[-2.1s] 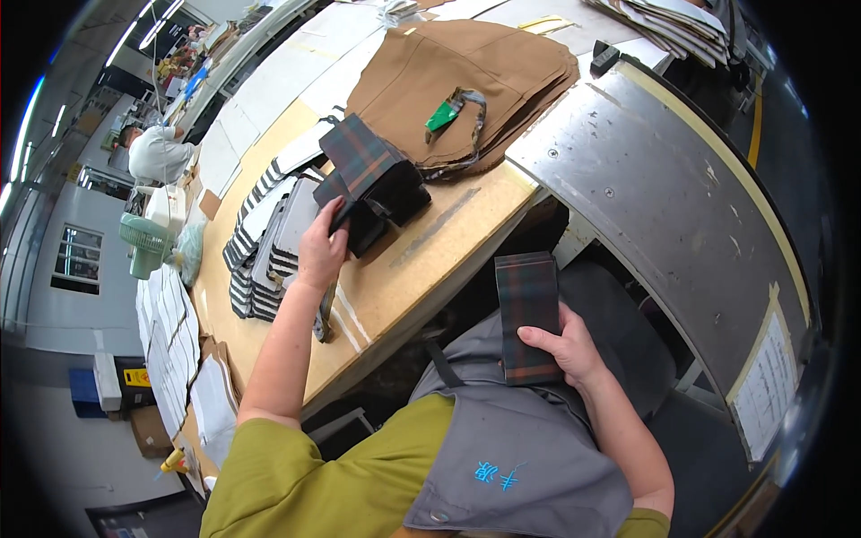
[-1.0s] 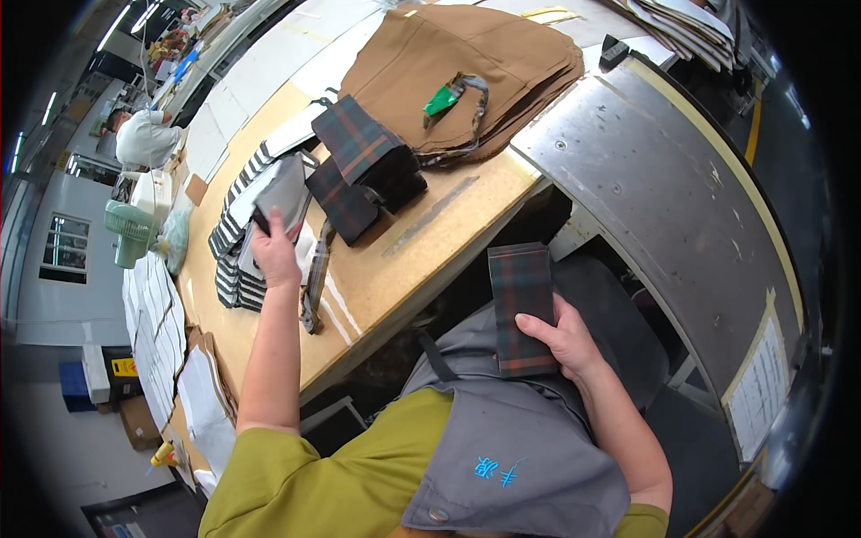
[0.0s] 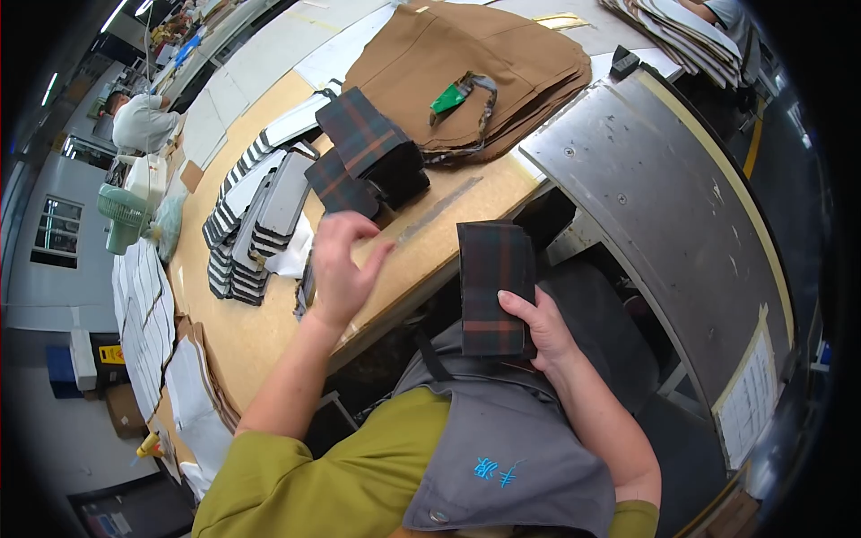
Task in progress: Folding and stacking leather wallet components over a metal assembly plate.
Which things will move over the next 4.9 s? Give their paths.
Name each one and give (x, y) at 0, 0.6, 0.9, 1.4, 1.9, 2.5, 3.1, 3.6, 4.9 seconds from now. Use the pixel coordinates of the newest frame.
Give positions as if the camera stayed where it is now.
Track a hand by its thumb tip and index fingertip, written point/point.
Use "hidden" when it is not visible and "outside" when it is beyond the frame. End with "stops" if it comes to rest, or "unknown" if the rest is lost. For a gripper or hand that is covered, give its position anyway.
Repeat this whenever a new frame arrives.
stack of dark plaid wallet panels: (495, 289) (484, 301) (507, 287) (461, 258) (275, 236) (319, 193) (339, 183) (330, 187) (335, 182)
white-backed plaid wallet panel: (285, 194) (262, 179) (332, 269) (352, 289) stops
left hand: (386, 245)/(374, 229) (243, 199)/(250, 199) (359, 304)/(352, 301) (449, 260)/(460, 224) (291, 217)/(297, 209) (324, 181)/(323, 176) (343, 174)/(338, 169) (313, 178)/(322, 178) (316, 190)/(317, 189)
right hand: (503, 293)/(495, 284) (494, 304)/(488, 292) (520, 290)/(505, 283) (461, 323)/(481, 234) (507, 303)/(500, 238) (644, 201)/(647, 183) (636, 206)/(640, 190) (593, 211)/(606, 182) (448, 215)/(453, 166)

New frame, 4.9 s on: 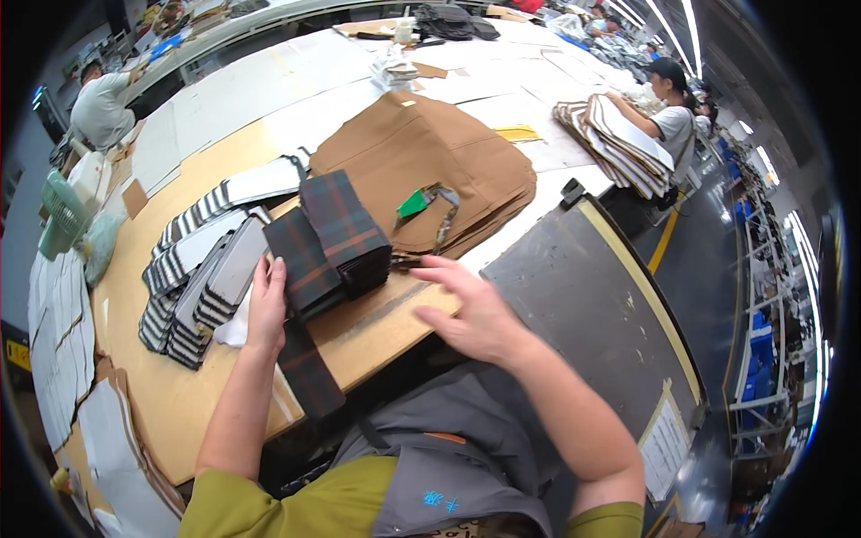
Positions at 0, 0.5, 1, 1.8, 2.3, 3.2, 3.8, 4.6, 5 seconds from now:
left hand: (275, 259)/(269, 254) (235, 274)/(197, 238) (241, 268)/(197, 222) (195, 243)/(170, 248) (161, 254)/(162, 270) (163, 254)/(158, 281) (176, 241)/(175, 266) (199, 253)/(173, 253) (210, 261)/(177, 265)
right hand: (415, 317)/(421, 271) (504, 318)/(499, 262) (500, 317)/(495, 265) (495, 314)/(495, 264) (501, 314)/(498, 264) (515, 311)/(508, 260) (515, 310)/(509, 261) (500, 309)/(498, 263) (499, 310)/(499, 263)

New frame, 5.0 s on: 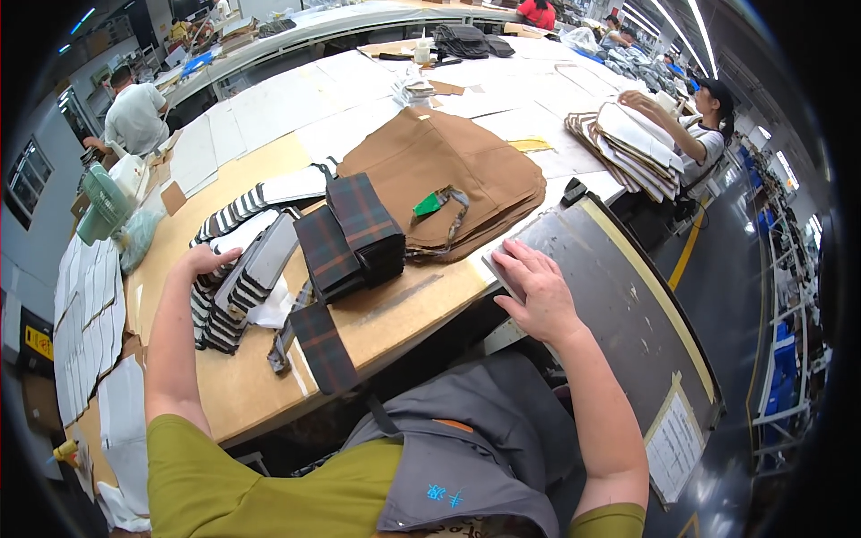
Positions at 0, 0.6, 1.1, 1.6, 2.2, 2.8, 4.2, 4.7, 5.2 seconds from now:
staggered stack of white-backed panels: (246, 272) (250, 267) (255, 266) (257, 265) (255, 268) (257, 265) (165, 237) (168, 205) (249, 91)
left hand: (242, 258)/(210, 262) (253, 274)/(217, 250) (261, 276)/(227, 245) (258, 278)/(232, 237) (259, 264)/(234, 243) (266, 271)/(242, 242) (153, 209)/(156, 205) (121, 176)/(141, 175) (165, 78)/(190, 70)

